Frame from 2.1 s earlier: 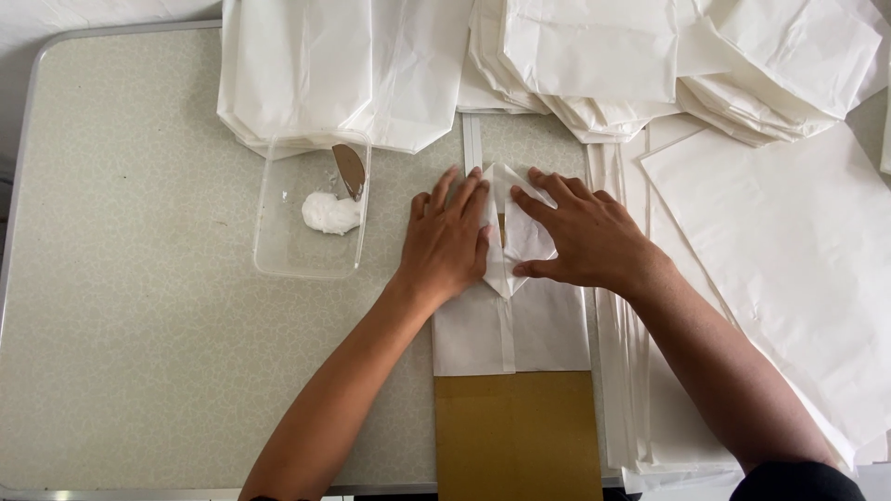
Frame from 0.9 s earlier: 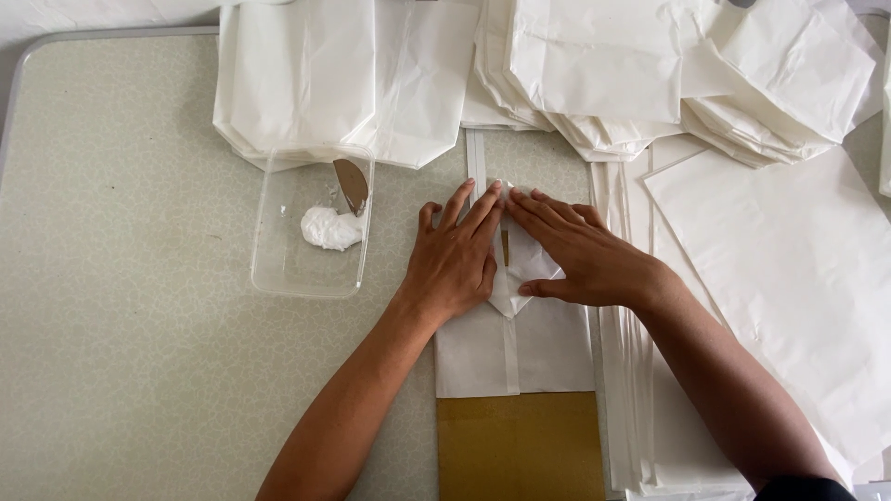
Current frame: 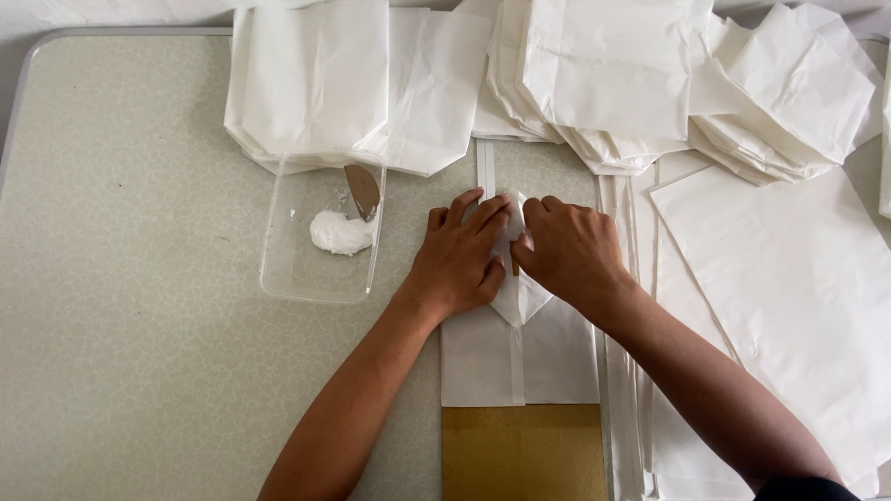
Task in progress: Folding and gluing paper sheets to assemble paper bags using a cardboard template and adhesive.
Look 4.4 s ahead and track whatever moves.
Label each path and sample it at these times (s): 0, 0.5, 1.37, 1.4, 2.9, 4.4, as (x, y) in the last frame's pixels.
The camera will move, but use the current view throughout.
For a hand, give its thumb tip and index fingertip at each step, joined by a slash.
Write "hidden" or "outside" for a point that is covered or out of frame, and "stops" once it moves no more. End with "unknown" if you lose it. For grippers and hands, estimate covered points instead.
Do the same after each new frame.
left hand: (496, 263)/(510, 214) (498, 262)/(513, 214) (497, 262)/(514, 211) (496, 263)/(514, 210) (516, 278)/(518, 216) (532, 301)/(519, 213)
right hand: (526, 241)/(541, 234) (518, 236)/(538, 234) (520, 234)/(528, 237) (519, 235)/(527, 238) (542, 256)/(539, 177) (547, 271)/(527, 222)

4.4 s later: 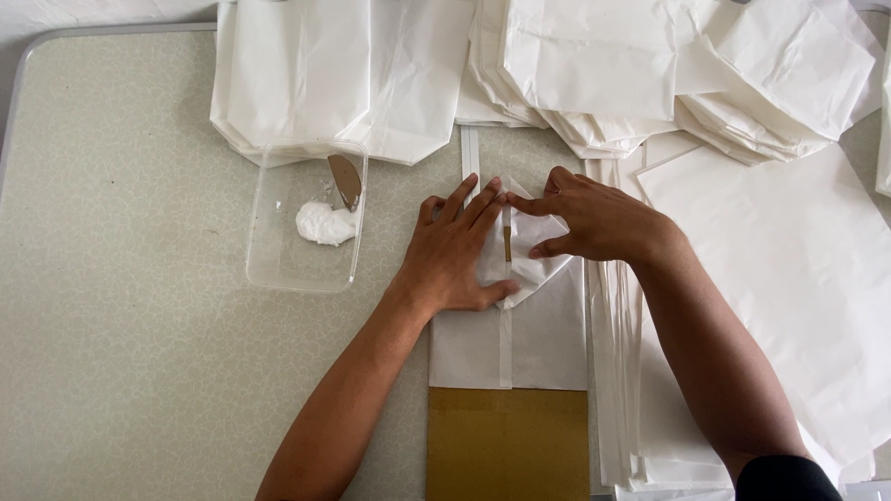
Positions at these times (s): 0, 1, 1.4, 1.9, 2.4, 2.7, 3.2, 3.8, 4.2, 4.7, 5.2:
left hand: (517, 288)/(503, 200) (507, 246)/(503, 200) (506, 245)/(504, 201) (510, 253)/(505, 195) (511, 251)/(499, 201) (512, 251)/(512, 229) (520, 261)/(529, 257) (519, 256)/(526, 258) (518, 257)/(526, 258) (502, 264)/(508, 223) (507, 291)/(513, 214)
right hand: (532, 258)/(513, 209) (526, 271)/(508, 196) (527, 271)/(512, 187) (526, 202)/(523, 199) (525, 197)/(521, 176) (520, 196)/(526, 177) (525, 179)/(530, 184) (527, 167)/(531, 180) (534, 170)/(529, 171) (518, 181)/(520, 164) (523, 179)/(528, 151)

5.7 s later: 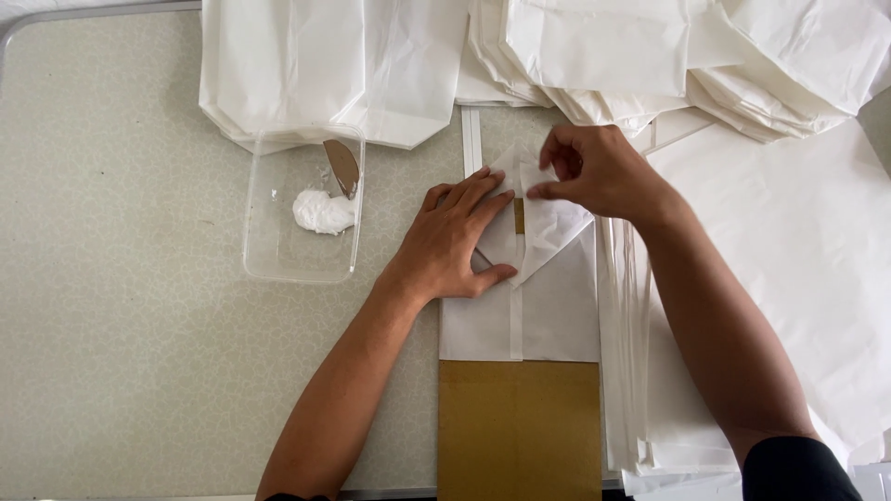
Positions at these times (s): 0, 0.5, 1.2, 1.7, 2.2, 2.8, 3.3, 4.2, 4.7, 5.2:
small brown cardboard glue spreader: (341, 166) (341, 166) (341, 166) (341, 166) (341, 166) (341, 166) (341, 166) (338, 204) (327, 188) (353, 127)
left hand: (514, 275)/(511, 196) (513, 263)/(513, 202) (512, 291)/(504, 189) (500, 292)/(504, 191) (502, 289)/(509, 220) (521, 261)/(528, 186) (522, 259)/(515, 229) (509, 251)/(491, 252) (515, 253)/(507, 241) (525, 261)/(523, 201)
right hand: (540, 195)/(547, 173) (521, 261)/(528, 227) (525, 282)/(527, 227) (515, 302)/(523, 221) (510, 305)/(528, 218) (517, 298)/(535, 242) (358, 167)/(373, 138) (336, 172)/(341, 193) (323, 156)/(334, 178) (391, 130)/(361, 121)

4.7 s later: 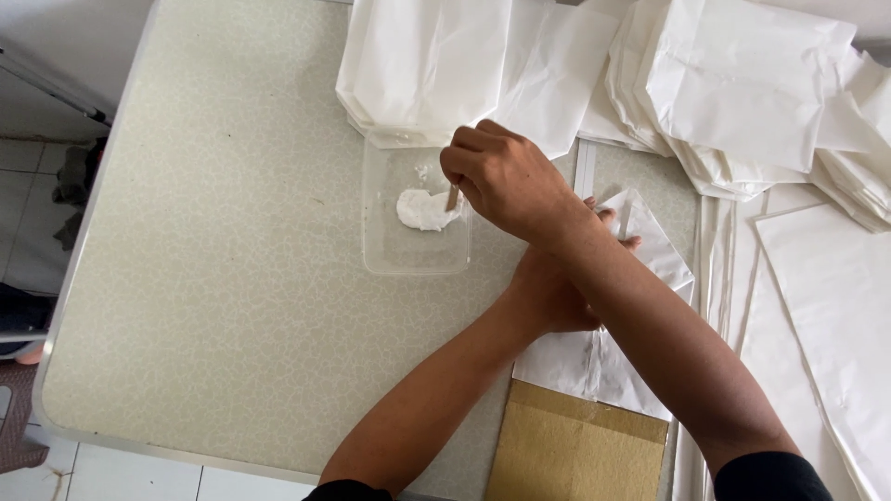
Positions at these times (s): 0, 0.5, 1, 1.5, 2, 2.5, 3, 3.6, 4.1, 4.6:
small brown cardboard glue spreader: (454, 193) (520, 144) (685, 175) (654, 273) (628, 279) (617, 294) (612, 287) (632, 271) (633, 284) (652, 244)
left hand: (618, 290)/(609, 278) (623, 300)/(632, 242) (620, 300)/(637, 239) (615, 277)/(631, 224) (581, 273)/(619, 226) (582, 259)/(611, 233) (583, 258)/(608, 229) (584, 261)/(608, 229) (582, 259)/(608, 226) (566, 248)/(576, 240)
right hand: (459, 163)/(464, 185) (556, 154)/(535, 141) (701, 180)/(708, 123) (671, 261)/(665, 233) (643, 276)/(638, 243) (629, 296)/(627, 267) (630, 289)/(628, 256) (651, 264)/(645, 227) (650, 282)/(640, 244) (666, 249)/(667, 211)

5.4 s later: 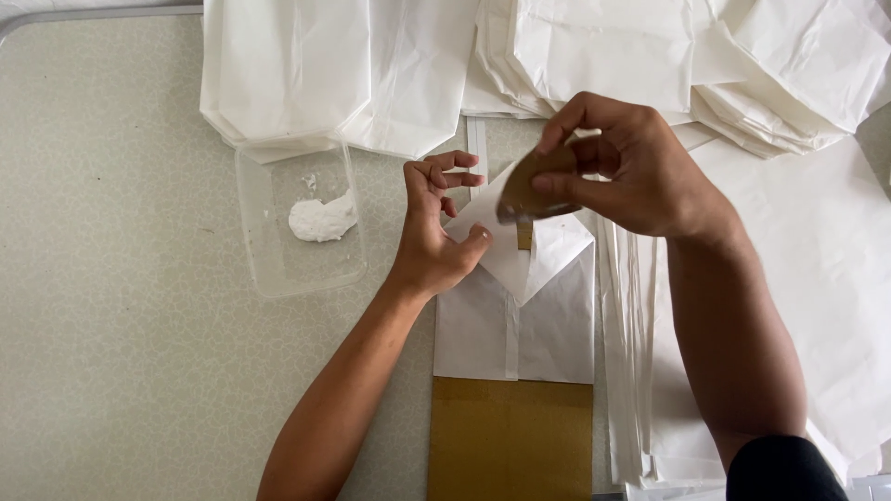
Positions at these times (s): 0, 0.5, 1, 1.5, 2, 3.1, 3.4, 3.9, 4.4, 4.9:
small brown cardboard glue spreader: (536, 188) (533, 238) (546, 228) (552, 228) (583, 197) (550, 240) (538, 265) (554, 251) (533, 288) (538, 259)
left hand: (478, 230)/(450, 188) (486, 226)/(452, 192) (485, 230)/(454, 195) (484, 226)/(444, 192) (500, 251)/(496, 197) (495, 249)/(501, 196) stops
right hand: (539, 187)/(544, 153) (508, 236)/(501, 229) (514, 229)/(520, 223) (529, 221)/(529, 221) (567, 187)/(562, 177) (552, 231)/(546, 203) (539, 256)/(542, 226) (559, 242)/(571, 210) (532, 283)/(540, 246) (534, 256)/(552, 221)

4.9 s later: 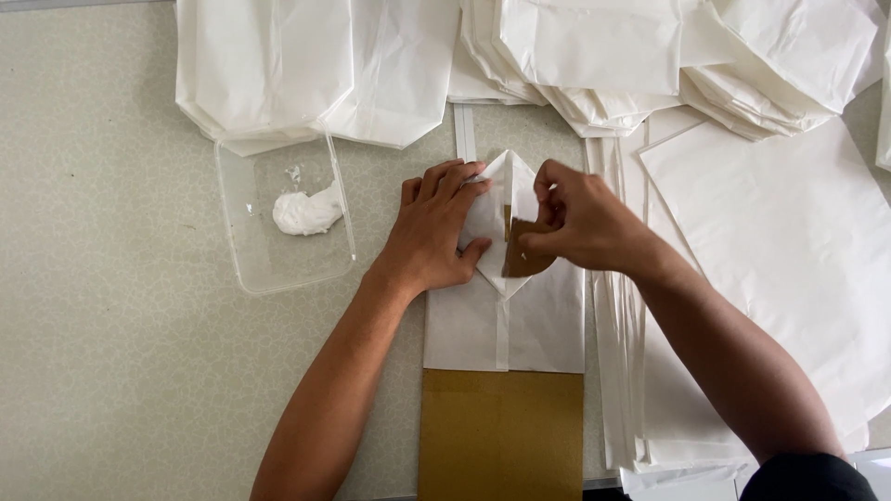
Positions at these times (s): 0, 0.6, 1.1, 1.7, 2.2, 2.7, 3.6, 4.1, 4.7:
small brown cardboard glue spreader: (528, 248) (531, 247) (530, 261) (532, 174) (524, 181) (525, 137) (519, 270) (526, 244) (512, 267)
right hand: (524, 244)/(541, 209) (524, 240)/(546, 208) (529, 252)/(539, 219) (535, 163)/(535, 126) (528, 180)/(524, 140) (523, 136)/(537, 106) (535, 285)/(540, 289) (535, 245)/(535, 219) (511, 261)/(518, 251)

